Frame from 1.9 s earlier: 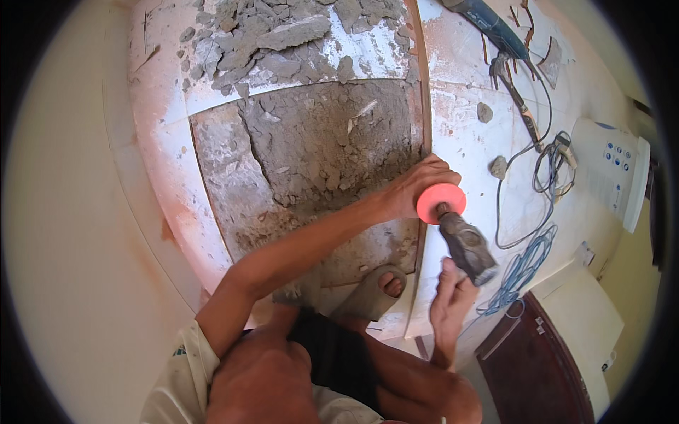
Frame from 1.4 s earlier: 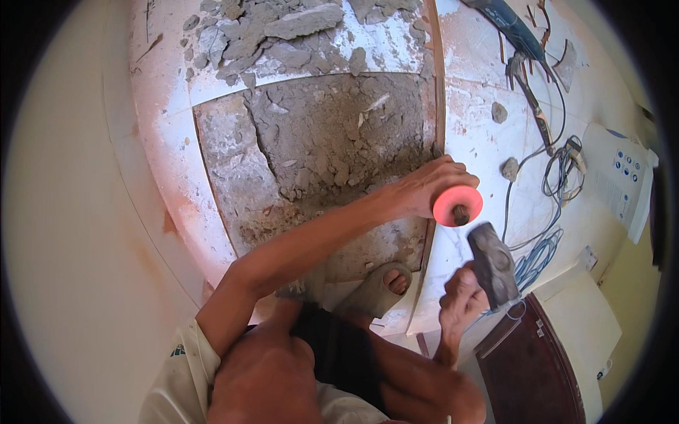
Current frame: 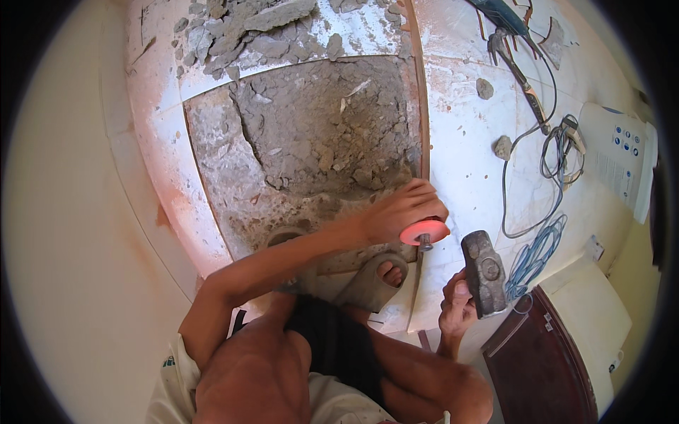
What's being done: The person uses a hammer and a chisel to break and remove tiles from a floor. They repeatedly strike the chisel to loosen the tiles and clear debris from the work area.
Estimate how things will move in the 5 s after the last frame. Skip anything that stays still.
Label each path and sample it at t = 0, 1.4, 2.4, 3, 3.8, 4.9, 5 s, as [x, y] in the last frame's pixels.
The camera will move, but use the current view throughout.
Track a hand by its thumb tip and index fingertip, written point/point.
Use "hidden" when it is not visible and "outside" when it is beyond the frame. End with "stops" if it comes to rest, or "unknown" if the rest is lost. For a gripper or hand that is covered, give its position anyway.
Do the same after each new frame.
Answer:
chisel with orange-red grip and guard: [423, 230] [443, 206] [444, 203] [436, 199] [435, 192] [448, 159] [452, 162]
small sledgehammer with wooden handle: [482, 276] [482, 314] [500, 300] [470, 235] [472, 242] [531, 352] [517, 317]
left hand: [440, 233]/[440, 222] [455, 216]/[461, 195] [452, 215]/[460, 197] [451, 209]/[451, 196] [448, 196]/[448, 184] [443, 169]/[447, 136] [442, 170]/[447, 138]
right hand: [459, 280]/[452, 281] [440, 289]/[446, 274] [455, 282]/[453, 277] [457, 264]/[455, 270] [460, 251]/[451, 267] [464, 287]/[466, 281] [460, 268]/[461, 267]

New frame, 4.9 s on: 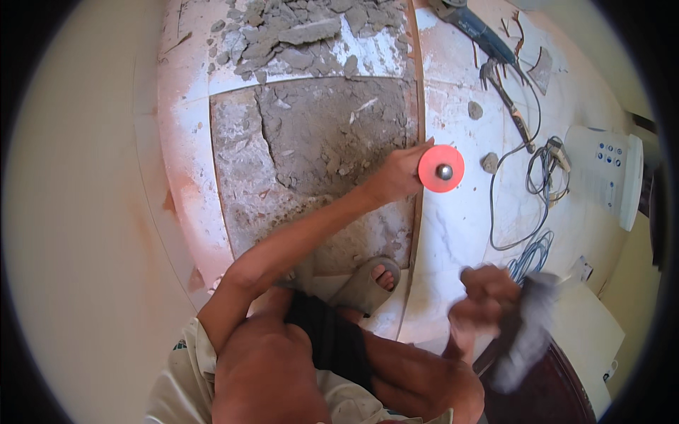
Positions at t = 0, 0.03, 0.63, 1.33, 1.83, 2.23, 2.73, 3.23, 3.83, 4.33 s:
chisel with orange-red grip and guard: [437, 167] [441, 169] [429, 159] [412, 124] [441, 158] [442, 159] [380, 112] [411, 176] [432, 188] [437, 186]
small sledgehammer with wooden handle: [522, 331] [505, 301] [451, 213] [465, 227] [466, 205] [487, 212] [470, 209] [465, 233] [458, 263] [480, 228]
left hand: [433, 176]/[437, 147] [432, 177]/[437, 149] [426, 159]/[431, 142] [418, 141]/[421, 122] [434, 171]/[444, 143] [433, 169]/[441, 145] [391, 125]/[394, 115] [415, 185]/[421, 165] [427, 195]/[439, 173] [432, 194]/[444, 174]
right hand: [453, 272]/[455, 269] [449, 256]/[450, 258] [439, 223]/[433, 243] [450, 242]/[442, 252] [455, 223]/[445, 237] [461, 222]/[450, 244] [464, 220]/[452, 242] [453, 247]/[441, 258] [419, 281]/[421, 271] [470, 238]/[452, 261]

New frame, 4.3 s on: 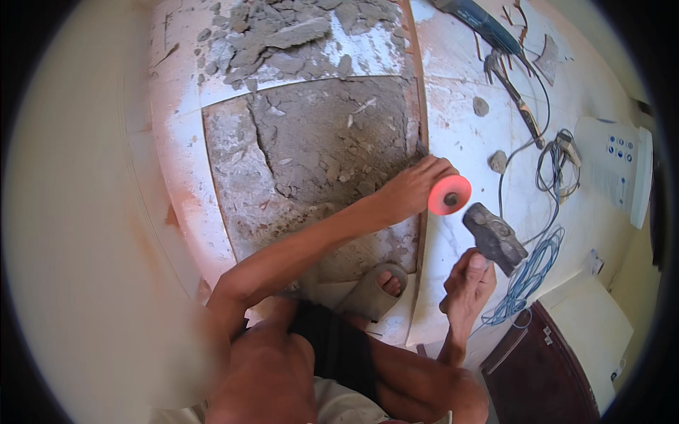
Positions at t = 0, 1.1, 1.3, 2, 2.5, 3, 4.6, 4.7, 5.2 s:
chisel with orange-red grip and guard: [447, 193] [377, 205] [428, 196] [442, 176] [444, 162] [447, 164] [446, 158] [461, 151] [419, 153]
small sledgehammer with wooden handle: [491, 241] [488, 251] [484, 240] [482, 313] [445, 220] [493, 225] [468, 202] [482, 202] [489, 223]
left hand: [442, 201]/[455, 180] [382, 211]/[401, 195] [424, 199]/[442, 185] [437, 183]/[449, 165] [443, 179]/[455, 152] [435, 170]/[448, 155] [441, 167]/[453, 145] [447, 160]/[463, 142] [424, 174]/[430, 153]
right hand: [481, 253]/[461, 275] [480, 261]/[466, 279] [477, 251]/[463, 271] [446, 265]/[445, 270] [427, 239]/[431, 236] [478, 231]/[459, 253] [454, 210]/[446, 236] [471, 213]/[456, 240] [473, 236]/[460, 254]

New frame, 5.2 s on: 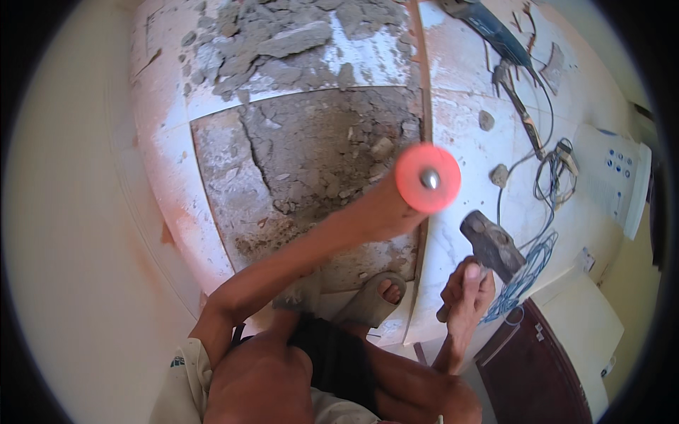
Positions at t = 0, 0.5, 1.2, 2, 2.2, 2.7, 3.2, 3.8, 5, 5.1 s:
chisel with orange-red grip and guard: [425, 177] [432, 65] [433, 61] [459, 58] [460, 64] [452, 55] [456, 58] [458, 67] [411, 79] [407, 78]
small sledgehammer with wooden handle: [490, 249] [506, 217] [571, 107] [493, 45] [589, 48] [498, 58] [542, 71] [511, 80] [496, 131] [491, 145]
left hand: [429, 198]/[437, 178] [437, 85]/[437, 58] [444, 75]/[442, 47] [466, 77]/[461, 51] [462, 87]/[462, 57] [465, 81]/[464, 53] [471, 77]/[470, 52] [467, 86]/[469, 57] [436, 28]/[435, 34] [430, 29]/[428, 38]
right hand: [475, 263]/[461, 276] [485, 235]/[485, 234] [556, 127]/[545, 121] [519, 59]/[513, 74] [560, 71]/[543, 75] [496, 92]/[500, 127] [558, 67]/[550, 108] [491, 64]/[493, 125] [495, 147]/[487, 176] [491, 161]/[483, 187]

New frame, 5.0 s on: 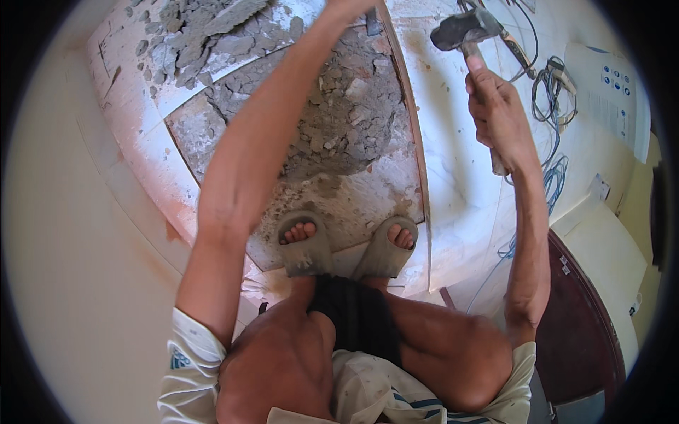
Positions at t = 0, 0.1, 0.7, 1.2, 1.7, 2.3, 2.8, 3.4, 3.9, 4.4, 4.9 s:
chisel with orange-red grip and guard: [372, 18] [368, 18] [403, 80] [427, 82] [433, 32] [429, 96] [430, 56] [427, 32] [318, 25] [264, 110] [240, 119]
small sledgehammer with wooden handle: [470, 47] [470, 64] [477, 98] [499, 112] [522, 62] [531, 79] [546, 92] [475, 50] [486, 102] [467, 115] [458, 112]
left hand: outside outside [426, 91]/[427, 65] [438, 82]/[441, 67] [445, 37]/[442, 22] [436, 102]/[435, 89] [436, 56]/[434, 37] [438, 34]/[432, 18] [353, 37]/[343, 37] [268, 119]/[256, 104] [355, 57]/[348, 44]
right hand: [473, 62]/[473, 97] [475, 80]/[473, 110] [481, 112]/[472, 142] [503, 126]/[487, 153] [502, 82]/[489, 113] [533, 99]/[505, 128] [538, 115]/[511, 138] [459, 65]/[457, 106] [486, 116]/[478, 144] [464, 125]/[475, 130] [452, 124]/[461, 107]

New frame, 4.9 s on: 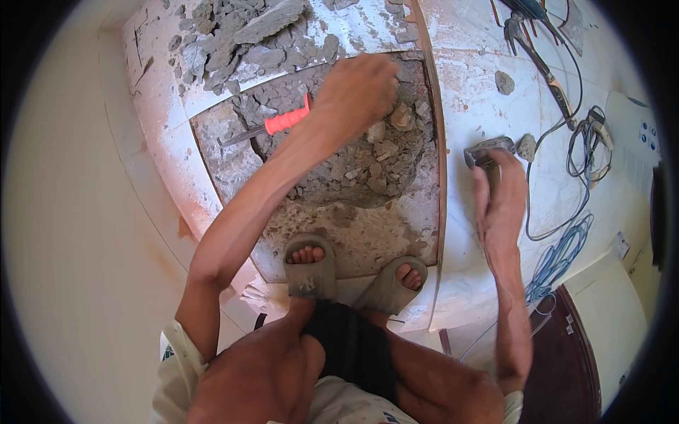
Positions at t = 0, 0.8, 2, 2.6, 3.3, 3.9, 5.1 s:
chisel with orange-red grip and guard: [275, 125] [275, 125] [275, 125] [275, 125] [275, 125] [275, 125] [193, 37]
handful of broken mortar rubble: hidden [354, 159] [351, 123] [358, 152] [365, 173] [344, 182] hidden
left hand: [384, 84]/[379, 67] [345, 140]/[352, 118] [328, 104]/[340, 83] [339, 125]/[354, 102] [357, 157]/[359, 144] [323, 160]/[334, 146] [222, 33]/[199, 20]
right hand: [479, 171]/[491, 154] [356, 154]/[356, 129] [358, 102]/[361, 73] [379, 139]/[375, 111] [366, 158]/[366, 134] [354, 156]/[345, 149] [383, 87]/[396, 69]

